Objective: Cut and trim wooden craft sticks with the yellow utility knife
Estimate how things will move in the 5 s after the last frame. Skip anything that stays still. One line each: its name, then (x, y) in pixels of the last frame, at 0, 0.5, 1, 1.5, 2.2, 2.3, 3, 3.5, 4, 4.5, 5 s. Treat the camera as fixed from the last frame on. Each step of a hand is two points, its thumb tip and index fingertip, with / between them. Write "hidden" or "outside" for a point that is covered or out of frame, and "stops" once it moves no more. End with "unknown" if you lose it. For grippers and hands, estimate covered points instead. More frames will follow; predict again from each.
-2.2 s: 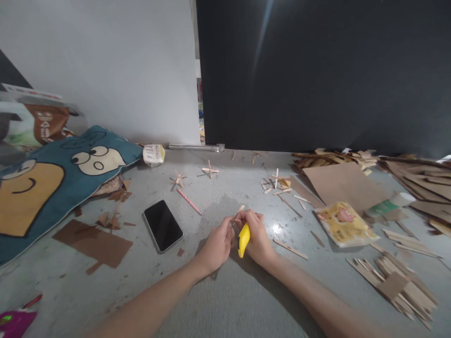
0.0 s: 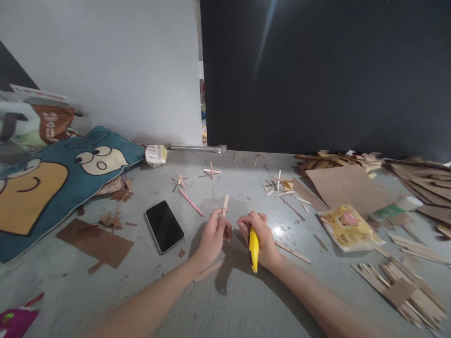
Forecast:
yellow utility knife: (254, 247) (262, 240) (260, 243) (258, 246) (258, 250) (258, 250) (264, 251) (256, 251) (260, 248) (262, 246) (257, 253)
flat wooden craft stick: (225, 208) (225, 209) (228, 211) (229, 212) stops
left hand: (226, 213)/(229, 215) (230, 215)/(230, 221) (230, 216)/(230, 224) (231, 218)/(235, 220) (231, 220)/(237, 215) (231, 222)/(235, 211) (228, 221)/(232, 208) (231, 220)/(234, 220) (230, 217)/(232, 226) (229, 215)/(228, 227) (230, 216)/(229, 229)
right hand: (241, 225)/(238, 227) (249, 226)/(241, 218) (244, 229)/(241, 220) (239, 230)/(242, 222) (240, 230)/(242, 228) (241, 230)/(242, 229) (245, 229)/(244, 228) (241, 231)/(238, 230) (242, 227)/(242, 229) (243, 225)/(242, 227) (239, 232)/(240, 233)

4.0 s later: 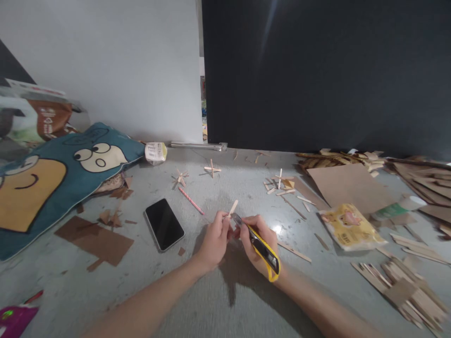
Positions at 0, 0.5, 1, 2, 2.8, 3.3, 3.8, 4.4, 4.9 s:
yellow utility knife: (261, 247) (263, 245) (258, 252) (262, 242) (263, 240) (264, 237) (265, 241) (260, 247) (259, 246)

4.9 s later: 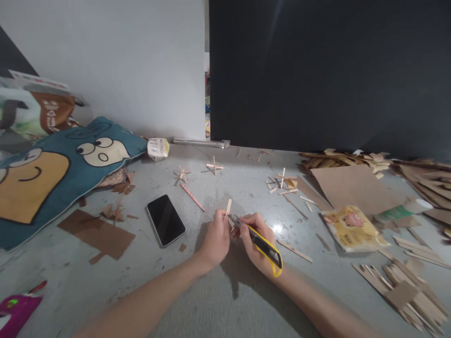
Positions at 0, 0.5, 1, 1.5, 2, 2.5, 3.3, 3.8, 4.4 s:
yellow utility knife: (261, 244) (266, 235) (271, 235) (249, 239) (245, 239) (244, 237) (249, 240) (245, 237) (242, 245)
flat wooden craft stick: (228, 210) (228, 210) (227, 209) (238, 210) (238, 210) (238, 210) (239, 210) (239, 211) (229, 209)
left hand: (231, 215)/(229, 222) (233, 216)/(232, 219) (230, 215)/(230, 215) (236, 225)/(240, 219) (239, 238)/(240, 219) (239, 234)/(241, 220) (240, 233)/(239, 221) (238, 232)/(240, 221) (232, 218)/(233, 216)
right hand: (241, 223)/(242, 226) (245, 218)/(245, 223) (251, 216)/(248, 219) (242, 220)/(235, 218) (243, 222)/(234, 219) (244, 225)/(238, 225) (243, 221)/(236, 220) (243, 223)/(238, 225) (237, 227)/(234, 232)

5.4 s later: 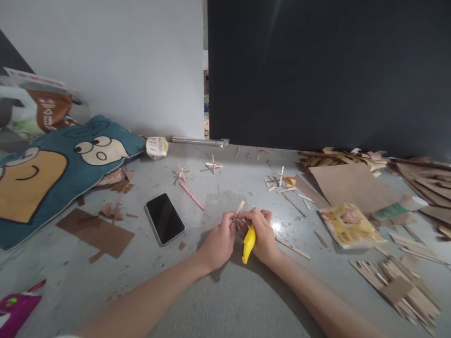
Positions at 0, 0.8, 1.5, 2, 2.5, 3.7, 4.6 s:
yellow utility knife: (249, 241) (249, 242) (245, 251) (243, 259) (240, 256) stops
flat wooden craft stick: (238, 211) (221, 202) (222, 200) (222, 202) (220, 207) (230, 213) (237, 216)
thin wooden stick: (293, 248) (293, 248) (293, 248) (293, 248) (284, 242) (238, 223) (239, 223)
left hand: (235, 223)/(237, 219) (225, 208)/(224, 211) (224, 206)/(222, 215) (224, 205)/(223, 210) (227, 207)/(222, 211) (233, 216)/(234, 210) (235, 218)/(239, 213)
right hand: (243, 219)/(238, 220) (240, 221)/(238, 225) (233, 231)/(235, 237) (241, 243)/(231, 240) (286, 238)/(290, 241) (236, 220)/(237, 235) (240, 223)/(248, 240)

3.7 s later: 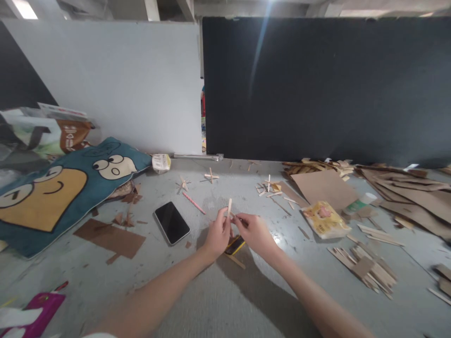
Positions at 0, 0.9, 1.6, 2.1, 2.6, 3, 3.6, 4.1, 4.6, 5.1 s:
yellow utility knife: (236, 245) (236, 245) (236, 245) (236, 245) (236, 245) (236, 245) (241, 244) (250, 238) (257, 223) (263, 211)
flat wooden craft stick: (229, 210) (234, 212) (233, 212) (234, 218) (229, 212) (224, 221) (227, 223) (227, 204) stops
flat wooden craft stick: (237, 262) (237, 262) (237, 262) (237, 262) (237, 262) (237, 262) (237, 262) (237, 262) (253, 242) hidden
thin wooden stick: (235, 220) (237, 218) (236, 219) (240, 221) (258, 220) (262, 224) (265, 222) stops
pink pencil: (194, 203) (194, 203) (194, 203) (194, 203) (194, 203) (194, 203) (194, 203) (194, 203) (194, 203) (187, 189)
left hand: (232, 216)/(232, 212) (233, 218)/(237, 215) (234, 219)/(237, 217) (234, 223)/(239, 220) (228, 212)/(232, 216) (220, 217)/(224, 215) (216, 223)/(221, 222) (229, 271)/(236, 253) (241, 246)/(245, 235) (242, 246)/(248, 236)
right hand: (234, 219)/(236, 232) (237, 221)/(245, 234) (236, 221)/(240, 235) (240, 221)/(248, 233) (261, 222)/(258, 230) (264, 225)/(257, 223) (240, 242)/(236, 234) (254, 243)/(245, 233) (226, 208)/(222, 209) (188, 205)/(188, 198)

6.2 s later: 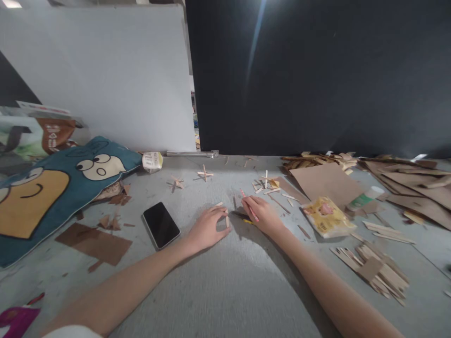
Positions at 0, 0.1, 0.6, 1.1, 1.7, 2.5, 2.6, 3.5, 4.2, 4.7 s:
flat wooden craft stick: (227, 221) (227, 219) (229, 224) (231, 230) stops
pink pencil: (249, 209) (253, 214) (260, 224) (263, 231) stops
left hand: (230, 229)/(230, 219) (229, 229)/(229, 214) (232, 234)/(229, 212) (235, 239)/(235, 220) stops
right hand: (244, 205)/(243, 210) (244, 206)/(243, 214) (247, 208)/(243, 209) (242, 219)/(239, 221) (238, 227)/(241, 230) (237, 227)/(241, 233) (237, 227)/(241, 233) stops

